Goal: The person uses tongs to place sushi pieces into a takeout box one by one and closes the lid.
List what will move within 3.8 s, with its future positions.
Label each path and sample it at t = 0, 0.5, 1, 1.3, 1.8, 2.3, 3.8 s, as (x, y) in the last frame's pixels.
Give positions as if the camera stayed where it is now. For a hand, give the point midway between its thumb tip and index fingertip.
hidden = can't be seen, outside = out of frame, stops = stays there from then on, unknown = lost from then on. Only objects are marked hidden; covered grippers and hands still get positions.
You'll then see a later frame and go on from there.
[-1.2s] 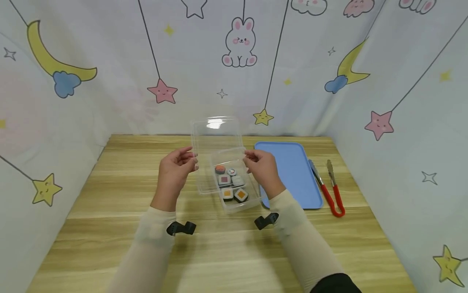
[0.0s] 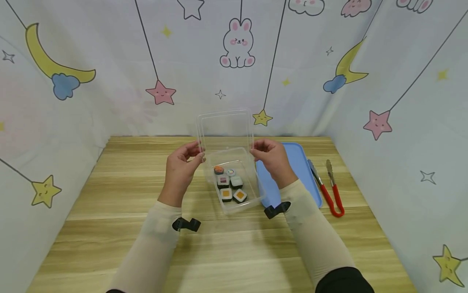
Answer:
clear plastic lid: (227, 145) (231, 142) (235, 150) (237, 155) (239, 159) (237, 163) (236, 173)
left hand: (200, 148) (204, 150) (206, 157) (209, 159) (209, 162) stops

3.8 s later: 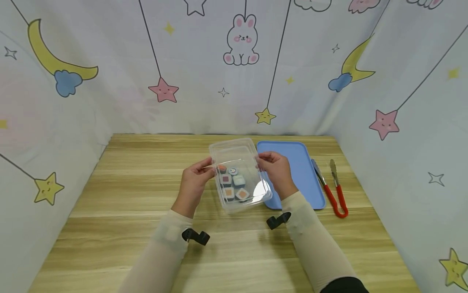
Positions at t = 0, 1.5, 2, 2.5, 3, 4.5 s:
right hand: (252, 157) (250, 163) (251, 163) (248, 167) (247, 170) unknown

